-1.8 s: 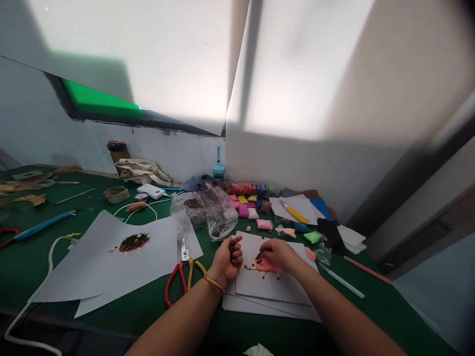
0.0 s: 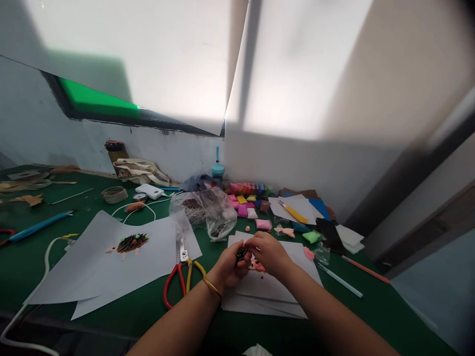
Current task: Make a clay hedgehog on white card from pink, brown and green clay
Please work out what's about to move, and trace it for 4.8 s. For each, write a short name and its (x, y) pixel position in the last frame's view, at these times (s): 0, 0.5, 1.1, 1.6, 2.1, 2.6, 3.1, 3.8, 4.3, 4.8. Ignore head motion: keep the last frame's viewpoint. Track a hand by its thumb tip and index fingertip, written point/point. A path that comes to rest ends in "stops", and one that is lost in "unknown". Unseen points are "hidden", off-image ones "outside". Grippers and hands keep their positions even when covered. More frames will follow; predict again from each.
left hand: (245, 241)/(247, 252) (240, 239)/(246, 238) stops
right hand: (251, 247)/(245, 248) (266, 256)/(260, 256) (263, 265)/(258, 265) (263, 265)/(258, 266) (263, 265)/(259, 268) (269, 263)/(268, 262) (270, 263)/(268, 263) (253, 322)/(251, 323) (265, 265)/(261, 266) (266, 264)/(261, 263)

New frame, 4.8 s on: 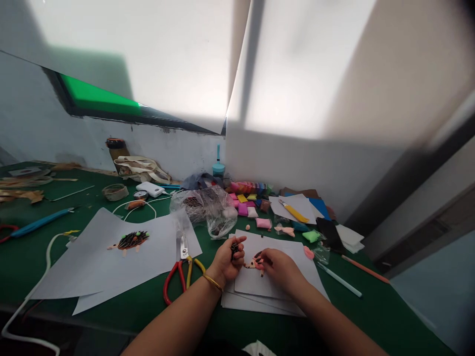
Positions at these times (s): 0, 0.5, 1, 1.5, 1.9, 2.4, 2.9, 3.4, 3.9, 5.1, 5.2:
handful of dark sunflower seeds: (235, 248) (234, 248) (234, 248) (235, 248) (234, 248) (234, 249) (240, 253) (247, 261) (233, 249) stops
left hand: (238, 237)/(243, 238) (238, 237)/(243, 237) (238, 237)/(244, 237) (238, 237)/(244, 237) (237, 237)/(243, 237) (237, 237)/(242, 238) (243, 238)/(251, 243) (248, 239)/(255, 255) (233, 235)/(241, 237) stops
right hand: (265, 263)/(260, 262) (263, 264)/(260, 267) (262, 266)/(260, 268) (265, 264)/(262, 264) (272, 252)/(264, 252) (263, 265)/(260, 268) (259, 255)/(254, 257) (253, 251)/(252, 254) (271, 254)/(265, 254) (267, 257)/(261, 257) (267, 257)/(261, 257)

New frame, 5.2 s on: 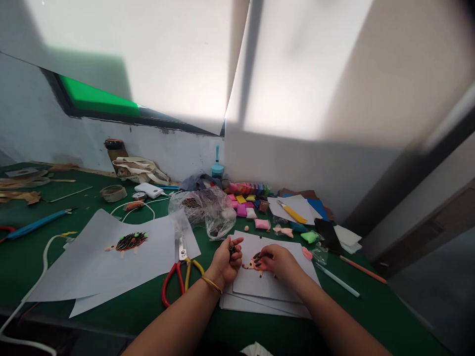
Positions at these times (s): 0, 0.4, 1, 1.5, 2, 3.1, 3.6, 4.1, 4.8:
handful of dark sunflower seeds: (232, 250) (232, 250) (236, 252) (243, 261) (240, 257) (235, 252) (235, 252) (235, 252) (243, 260)
single dark sunflower seed: hidden hidden hidden hidden (257, 247) (262, 258) (260, 259) (260, 259) hidden
left hand: (232, 237)/(241, 239) (232, 237)/(240, 239) (234, 236)/(244, 240) (245, 240)/(254, 257) (243, 239)/(250, 247) (236, 238)/(244, 241) (236, 238)/(244, 241) (236, 238)/(243, 241) (245, 240)/(250, 255)
right hand: (266, 258)/(260, 258) (262, 258)/(258, 259) (263, 255)/(258, 256) (252, 262)/(247, 262) (260, 247)/(257, 249) (265, 259)/(263, 264) (264, 260)/(262, 263) (264, 261)/(260, 263) (250, 258)/(247, 260)

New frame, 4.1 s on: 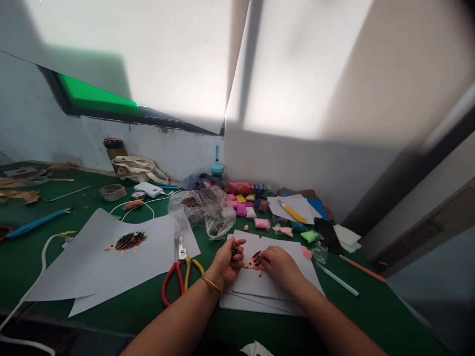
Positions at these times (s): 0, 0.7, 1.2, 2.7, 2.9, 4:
handful of dark sunflower seeds: (235, 251) (243, 260) (245, 261) (239, 251) (238, 251) (242, 257)
single dark sunflower seed: hidden hidden (256, 250) (262, 262) (263, 263) hidden
left hand: (236, 237)/(243, 241) (245, 239)/(249, 254) (253, 248)/(253, 254) (240, 238)/(242, 244) (240, 239)/(242, 244) (249, 252)/(255, 246)
right hand: (263, 260)/(260, 262) (250, 257)/(246, 259) (260, 249)/(257, 252) (265, 264)/(266, 268) (265, 264)/(266, 267) (262, 251)/(257, 252)

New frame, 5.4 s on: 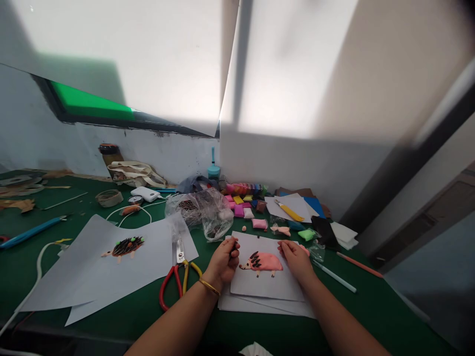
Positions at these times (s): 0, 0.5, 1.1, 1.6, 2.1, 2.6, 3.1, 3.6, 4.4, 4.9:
single dark sunflower seed: hidden hidden (264, 246) (258, 251) stops
left hand: (236, 237)/(236, 241) (250, 249)/(250, 254) (239, 239)/(238, 242) stops
right hand: (283, 242)/(279, 243) (253, 252)/(250, 248) (267, 247)/(262, 242) (263, 251)/(258, 251) (261, 250)/(257, 249) (260, 251)/(256, 251) (259, 252)/(255, 253) (261, 252)/(257, 253) (260, 251)/(257, 254) (261, 251)/(255, 251)

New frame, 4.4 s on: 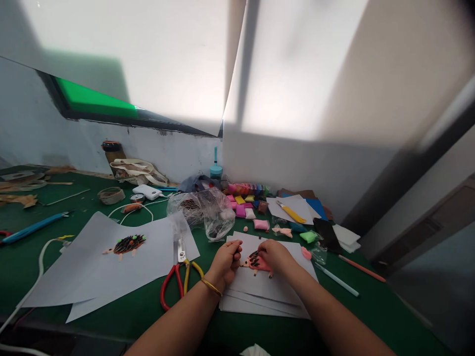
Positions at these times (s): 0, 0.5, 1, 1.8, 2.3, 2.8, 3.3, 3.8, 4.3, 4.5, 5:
left hand: (242, 241)/(240, 243) (242, 241)/(240, 243) (242, 241)/(241, 243) (242, 241)/(241, 243) (247, 248)/(251, 243) (253, 247)/(259, 244) (238, 240)/(237, 240) stops
right hand: (262, 252)/(258, 255) (262, 252)/(256, 252) (261, 252)/(256, 253) (256, 252)/(252, 252) (251, 247)/(247, 250) (254, 250)/(253, 256) (268, 257)/(263, 255) (264, 256)/(259, 255) stops

